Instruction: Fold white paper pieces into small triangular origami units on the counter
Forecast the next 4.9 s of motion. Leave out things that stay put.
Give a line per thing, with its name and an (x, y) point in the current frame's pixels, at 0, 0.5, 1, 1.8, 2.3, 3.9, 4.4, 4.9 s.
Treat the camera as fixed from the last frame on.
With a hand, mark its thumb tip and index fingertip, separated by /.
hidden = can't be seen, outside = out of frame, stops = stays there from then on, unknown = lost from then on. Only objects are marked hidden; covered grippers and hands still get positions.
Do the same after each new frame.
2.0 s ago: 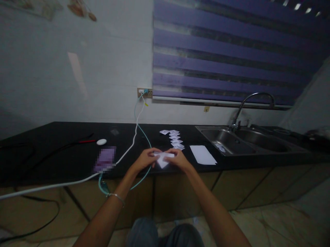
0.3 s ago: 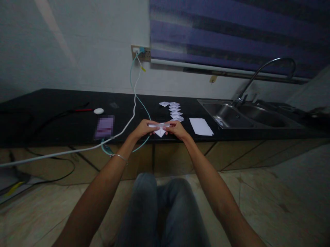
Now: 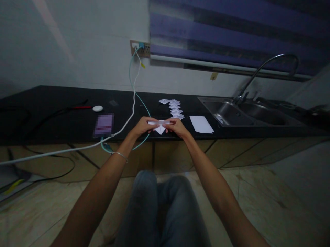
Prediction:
folded white paper: (160, 127) (161, 125) (161, 124) (159, 121) (161, 123) (163, 122) (164, 124) (161, 120)
left hand: (160, 125)/(161, 123) (158, 126)/(160, 120) (155, 125)/(157, 123) (160, 122)/(160, 123) (163, 125)/(163, 126) (159, 121)/(156, 130) (160, 122)/(157, 132) (158, 120)/(159, 122)
right hand: (164, 125)/(163, 125) (166, 124)/(164, 121) (166, 125)/(163, 122) (168, 123)/(165, 118) (164, 125)/(164, 121) stops

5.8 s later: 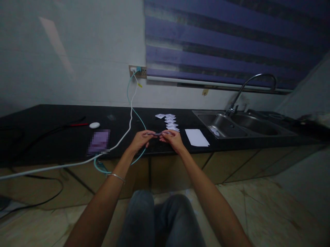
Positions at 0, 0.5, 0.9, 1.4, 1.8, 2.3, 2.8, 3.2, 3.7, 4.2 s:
left hand: (154, 135)/(156, 134) (156, 138)/(157, 136) (155, 136)/(157, 134) (153, 134)/(156, 135) (152, 133)/(154, 136) (152, 132)/(153, 130) (157, 136)/(156, 136) (159, 137)/(155, 144) (153, 130)/(153, 143) (149, 128)/(148, 142)

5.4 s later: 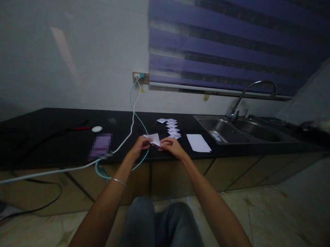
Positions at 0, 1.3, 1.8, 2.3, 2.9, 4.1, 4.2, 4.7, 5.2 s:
folded white paper: (154, 139) (155, 139) (158, 136) (154, 142) (155, 148) (155, 152) (156, 152) (156, 150) (161, 149)
left hand: (154, 139)/(154, 141) (159, 143)/(157, 149) (158, 139)/(157, 142) (151, 139)/(154, 141) (159, 144)/(161, 148) (159, 143)/(157, 149) (159, 143)/(157, 149) (159, 142)/(158, 147) (159, 146)/(158, 150)

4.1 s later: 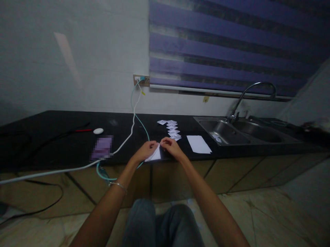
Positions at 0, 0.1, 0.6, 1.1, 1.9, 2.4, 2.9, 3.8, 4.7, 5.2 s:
folded white paper: (155, 153) (156, 153) (156, 152) (161, 150) (158, 146) (160, 144) stops
left hand: (159, 145)/(158, 150) (159, 144)/(157, 150) (159, 144)/(158, 148) (160, 147)/(158, 152) (159, 149)/(161, 146) (159, 144)/(156, 139) (162, 142)/(163, 147) (158, 146)/(159, 140) stops
right hand: (161, 144)/(160, 145) (161, 144)/(161, 144) (161, 145)/(159, 146) (164, 143)/(164, 145) (158, 148)/(159, 138) (163, 143)/(161, 141) (165, 142)/(163, 140) (165, 142)/(165, 138) (165, 141)/(163, 140) (165, 142)/(165, 141)

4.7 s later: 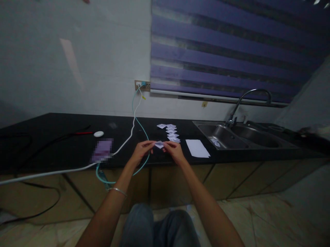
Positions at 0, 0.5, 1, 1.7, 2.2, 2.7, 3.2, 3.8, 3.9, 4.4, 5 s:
left hand: (155, 144)/(157, 143) (156, 145)/(156, 145) (157, 147)/(157, 144) (159, 147)/(160, 150) (156, 143)/(159, 147) (157, 147)/(158, 145) (156, 146)/(158, 145) (156, 148)/(158, 147) (156, 148)/(158, 147) (160, 148)/(157, 157) (161, 148)/(159, 156)
right hand: (165, 144)/(163, 143) (165, 145)/(164, 145) (163, 146)/(163, 146) (164, 146)/(163, 145) (164, 145)/(162, 145) (164, 145)/(164, 144) (163, 147)/(162, 143) (164, 147)/(162, 145) (165, 147)/(162, 145) (163, 150)/(161, 140) (160, 147)/(160, 151)

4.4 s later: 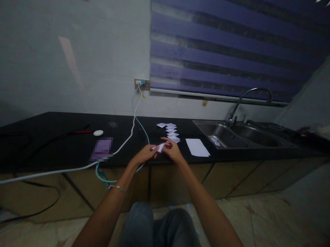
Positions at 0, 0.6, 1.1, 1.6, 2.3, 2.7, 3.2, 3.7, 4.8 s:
right hand: (162, 149)/(161, 139) (160, 146)/(160, 150) (163, 145)/(163, 150) (161, 150)/(162, 150) (159, 148)/(162, 149) (158, 152)/(158, 152) (159, 151)/(160, 149) (159, 151)/(161, 148) (164, 147)/(160, 145)

